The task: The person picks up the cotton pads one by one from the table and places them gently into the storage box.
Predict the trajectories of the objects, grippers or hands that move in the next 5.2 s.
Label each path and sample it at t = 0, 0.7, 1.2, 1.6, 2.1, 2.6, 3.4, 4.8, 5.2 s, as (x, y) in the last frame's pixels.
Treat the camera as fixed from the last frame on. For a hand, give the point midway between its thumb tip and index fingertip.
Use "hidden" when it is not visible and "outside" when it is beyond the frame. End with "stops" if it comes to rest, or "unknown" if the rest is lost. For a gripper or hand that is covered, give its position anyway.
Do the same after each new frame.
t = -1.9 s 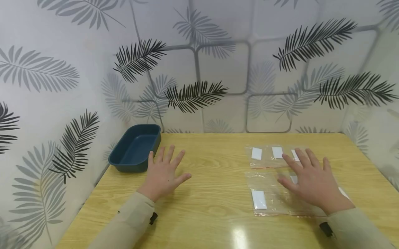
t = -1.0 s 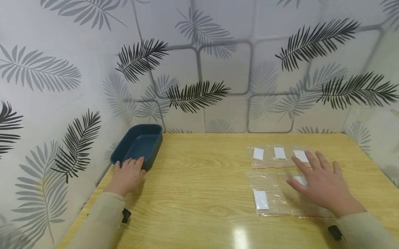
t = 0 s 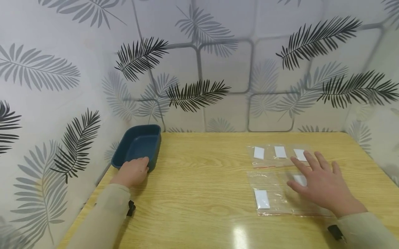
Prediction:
dark blue storage box: (138, 147) (166, 150) (182, 152) (193, 155) (212, 160) (226, 167) (226, 171) stops
left hand: (154, 165) (183, 170) (198, 175) (210, 178) (228, 182) (240, 192) (204, 158) (204, 160) (204, 161)

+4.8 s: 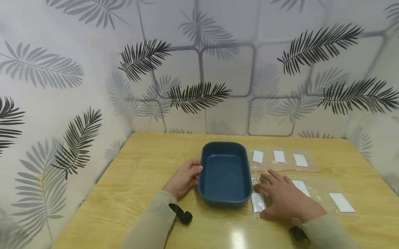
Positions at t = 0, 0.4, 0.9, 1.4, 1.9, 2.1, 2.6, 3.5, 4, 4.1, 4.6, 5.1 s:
large clear bag with cotton pad: (262, 198) (262, 198) (264, 195) (264, 196) (264, 195) (264, 195) (272, 184) (234, 170) (230, 182) stops
right hand: (253, 193) (253, 195) (255, 196) (256, 196) (255, 194) (256, 195) (264, 182) (229, 168) (224, 167) (224, 167) (231, 166) (257, 169)

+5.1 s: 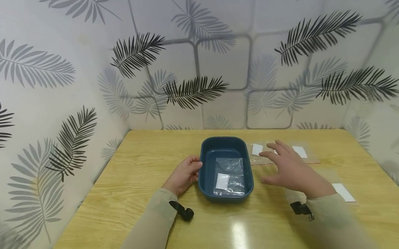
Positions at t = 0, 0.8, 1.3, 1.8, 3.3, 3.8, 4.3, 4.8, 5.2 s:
large clear bag with cotton pad: (307, 195) (307, 195) (307, 195) (306, 185) (296, 188) (278, 172) (235, 162) (224, 163) (227, 179)
right hand: (256, 163) (292, 175) (291, 178) (289, 179) (288, 177) (271, 163) (236, 153) (224, 153) (226, 152)

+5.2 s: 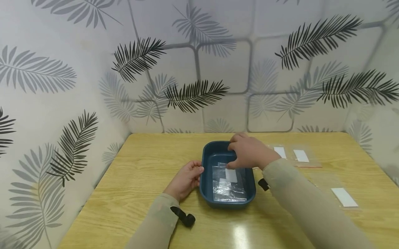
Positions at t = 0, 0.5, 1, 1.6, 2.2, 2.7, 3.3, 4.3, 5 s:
small clear bag with cotton pad: (259, 156) (259, 156) (259, 156) (259, 155) (258, 156) (257, 156) (262, 143) (235, 151) (222, 162)
right hand: (227, 156) (245, 153) (257, 149) (255, 151) (256, 155) (256, 156) (259, 142) (235, 148) (223, 157)

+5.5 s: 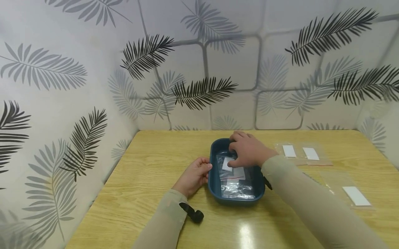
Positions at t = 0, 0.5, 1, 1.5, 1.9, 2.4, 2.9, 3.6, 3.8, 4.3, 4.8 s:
large clear bag with cotton pad: (348, 190) (348, 190) (348, 190) (348, 190) (348, 190) (344, 189) (344, 188) (341, 185) (339, 185) stops
right hand: (228, 155) (240, 148) (265, 149) (291, 160) (322, 173) (339, 188) (338, 188) (333, 185) stops

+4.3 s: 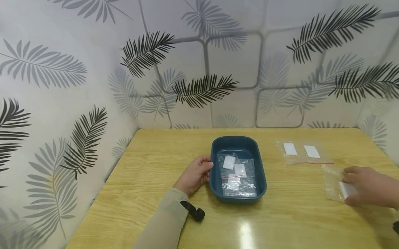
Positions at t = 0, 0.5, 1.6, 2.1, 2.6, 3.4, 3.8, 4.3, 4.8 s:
large clear bag with cotton pad: (340, 185) (338, 182) (298, 164) (259, 160) (238, 170) (239, 179) stops
right hand: (333, 185) (331, 185) (294, 166) (259, 161) (240, 165) (246, 160) (261, 151) (277, 146) (281, 147)

